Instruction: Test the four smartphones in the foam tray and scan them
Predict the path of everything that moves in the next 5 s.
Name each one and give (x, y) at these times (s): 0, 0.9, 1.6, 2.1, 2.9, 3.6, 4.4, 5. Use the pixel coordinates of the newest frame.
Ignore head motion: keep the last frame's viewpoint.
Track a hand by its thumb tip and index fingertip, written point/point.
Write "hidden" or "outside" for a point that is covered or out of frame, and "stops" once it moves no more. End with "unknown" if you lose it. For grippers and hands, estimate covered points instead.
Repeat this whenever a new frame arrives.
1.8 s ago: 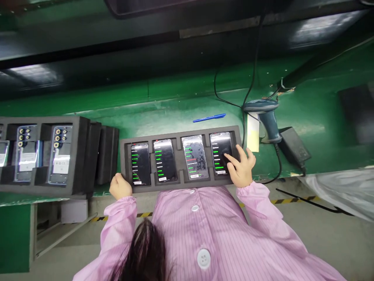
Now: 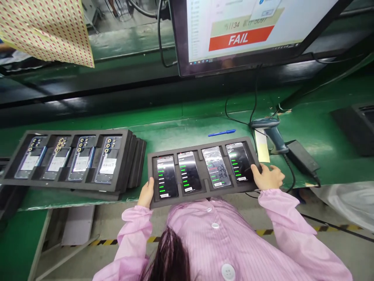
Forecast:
black foam tray with four lit phones: (203, 171) (206, 168) (200, 171) (202, 167) (201, 164) (205, 166) stops
handheld barcode scanner: (270, 131) (270, 131) (266, 128) (298, 170) (285, 204) (278, 200) (287, 189) (280, 181)
left hand: (152, 176)/(157, 182) (150, 182)/(154, 188) (151, 174)/(152, 179) (151, 172)/(154, 179) (153, 172)/(154, 180) (168, 161)/(165, 157) (153, 182)/(147, 181) (155, 184)/(152, 179)
right hand: (252, 165)/(258, 165) (262, 151)/(259, 157) (264, 140)/(268, 137) (297, 173)/(279, 166) (275, 192)/(272, 196) (271, 193)/(271, 198) (277, 193)/(280, 189) (274, 178)/(271, 177)

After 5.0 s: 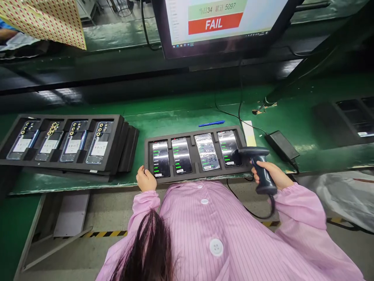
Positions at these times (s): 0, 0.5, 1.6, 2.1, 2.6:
black foam tray with four lit phones: (195, 154) (195, 154) (197, 155) (198, 156) (189, 159)
handheld barcode scanner: (258, 164) (259, 177) (251, 135) stops
left hand: (146, 170)/(143, 166) (146, 170)/(143, 166) (148, 170)/(144, 167) (149, 176)/(144, 173) (135, 164)/(141, 172)
right hand: (254, 162)/(252, 162) (253, 170)/(248, 173) (244, 145)/(254, 136) (238, 156)/(247, 160) (239, 152)/(235, 160)

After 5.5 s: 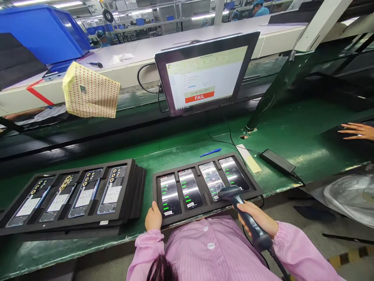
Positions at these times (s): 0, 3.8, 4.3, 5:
handheld barcode scanner: (243, 209) (249, 159) stops
black foam tray: (67, 197) (67, 197) (67, 197) (116, 209)

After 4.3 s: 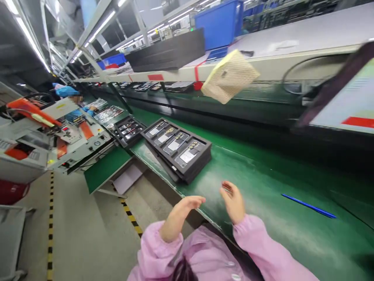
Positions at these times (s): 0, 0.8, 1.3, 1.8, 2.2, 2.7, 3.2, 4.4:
black foam tray: (175, 144) (184, 163) (239, 208) (258, 218) (260, 219) (257, 215) (261, 221) (261, 221)
left hand: (188, 205)/(192, 202) (167, 179)/(173, 181) (183, 189)/(180, 185) (198, 192)/(197, 187) (201, 188)/(203, 185) (208, 190)/(205, 186) (208, 183)/(206, 183) (239, 208)/(235, 202)
right hand: (220, 186)/(223, 181) (215, 190)/(221, 187) outside/(324, 279) outside outside outside/(339, 277) outside (324, 268)/(331, 269)

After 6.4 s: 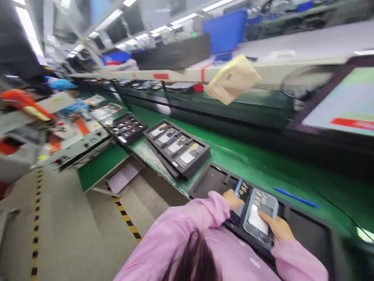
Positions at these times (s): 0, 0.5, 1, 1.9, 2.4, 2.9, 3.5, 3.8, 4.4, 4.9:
stack of four smartphones: (252, 209) (243, 201) (260, 194) (250, 203) stops
left hand: (245, 205)/(238, 196) (239, 185)/(243, 197) (250, 204)/(250, 191) (237, 191)/(239, 188) stops
right hand: (258, 212)/(259, 214) (247, 198)/(249, 197) (289, 213)/(287, 206) (267, 204)/(270, 197) (265, 206)/(276, 196) (263, 207)/(277, 196) (261, 210)/(278, 197) (263, 214)/(278, 197) (256, 211)/(279, 195) (255, 207)/(279, 196)

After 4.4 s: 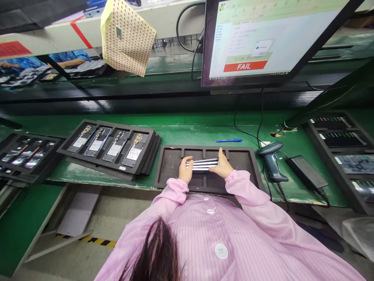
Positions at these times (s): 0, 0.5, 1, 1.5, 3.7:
stack of four smartphones: (203, 165) (203, 164) (203, 166) (206, 164) (225, 167)
left hand: (192, 161)/(192, 158) (192, 162)/(192, 158) (192, 162)/(192, 158) (190, 162)/(191, 160) (215, 161)/(222, 164)
right hand: (209, 169)/(219, 147) (207, 166)/(219, 148) (209, 161)/(215, 148) (197, 173)/(194, 161) (225, 164)/(224, 161)

